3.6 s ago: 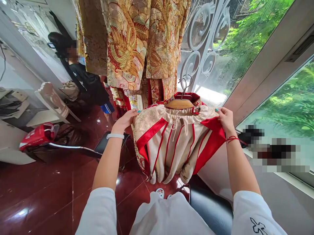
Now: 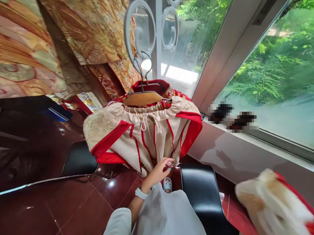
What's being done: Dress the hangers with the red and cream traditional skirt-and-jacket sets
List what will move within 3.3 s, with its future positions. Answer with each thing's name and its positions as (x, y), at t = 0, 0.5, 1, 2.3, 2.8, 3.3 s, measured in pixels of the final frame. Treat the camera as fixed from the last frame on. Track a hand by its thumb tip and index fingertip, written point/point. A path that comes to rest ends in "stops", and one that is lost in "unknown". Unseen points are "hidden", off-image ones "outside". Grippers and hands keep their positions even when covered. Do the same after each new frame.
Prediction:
cream skirt with red stripes: (146, 136) (146, 136) (146, 136) (146, 136) (150, 149) (149, 152)
cream embroidered jacket with red trim: hidden (159, 177) (129, 198) (116, 208) (43, 232) (47, 168)
left hand: (168, 170)/(175, 162) (140, 174)/(138, 161) (137, 217)/(144, 214) unknown

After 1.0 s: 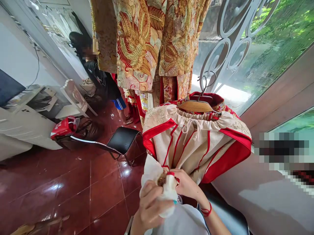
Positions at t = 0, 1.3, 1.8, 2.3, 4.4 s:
cream skirt with red stripes: (194, 144) (194, 144) (190, 150) (188, 152) (225, 155)
cream embroidered jacket with red trim: (159, 183) (147, 185) (114, 170) (126, 133) (149, 143)
right hand: (168, 184)/(174, 186) (166, 165)/(166, 164) (164, 116)/(160, 107) (164, 119)/(162, 115) unknown

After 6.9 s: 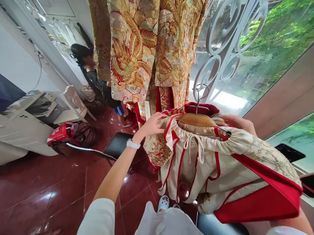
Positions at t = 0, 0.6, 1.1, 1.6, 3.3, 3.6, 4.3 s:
cream embroidered jacket with red trim: (159, 144) (160, 142) (170, 138) (171, 134) (175, 135) (177, 138) (183, 135)
left hand: (167, 131)/(169, 117) (166, 131)/(164, 119) (237, 157)/(256, 147) (234, 140)/(238, 139) (227, 139)/(232, 127) (223, 143)/(232, 132) (165, 145)/(167, 138)

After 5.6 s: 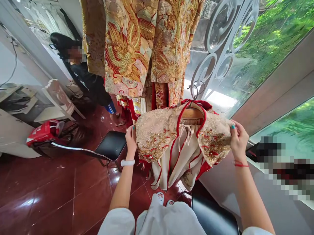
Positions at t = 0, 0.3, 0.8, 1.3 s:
cream embroidered jacket with red trim: (179, 134) (181, 135) (181, 143) (180, 138)
left hand: (134, 131)/(135, 130) (147, 162)/(143, 159) (174, 175)/(176, 171) (174, 161)/(174, 157)
right hand: (233, 130)/(232, 126) (208, 167)/(214, 166) (187, 176)/(186, 178) (185, 167)/(183, 169)

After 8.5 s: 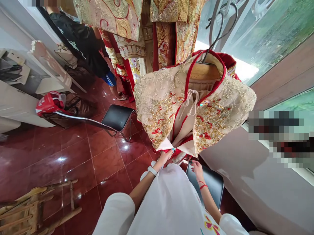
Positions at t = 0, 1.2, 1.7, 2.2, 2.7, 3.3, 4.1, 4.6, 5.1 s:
left hand: (174, 148)/(168, 157) (174, 151)/(173, 151) unknown
right hand: (189, 161)/(189, 162) (173, 147)/(176, 152) (176, 149)/(179, 155) (181, 139)/(186, 147) (235, 111)/(249, 99) (248, 108)/(251, 104) (179, 129)/(180, 136) (182, 125)/(181, 131) (183, 129)/(184, 139)

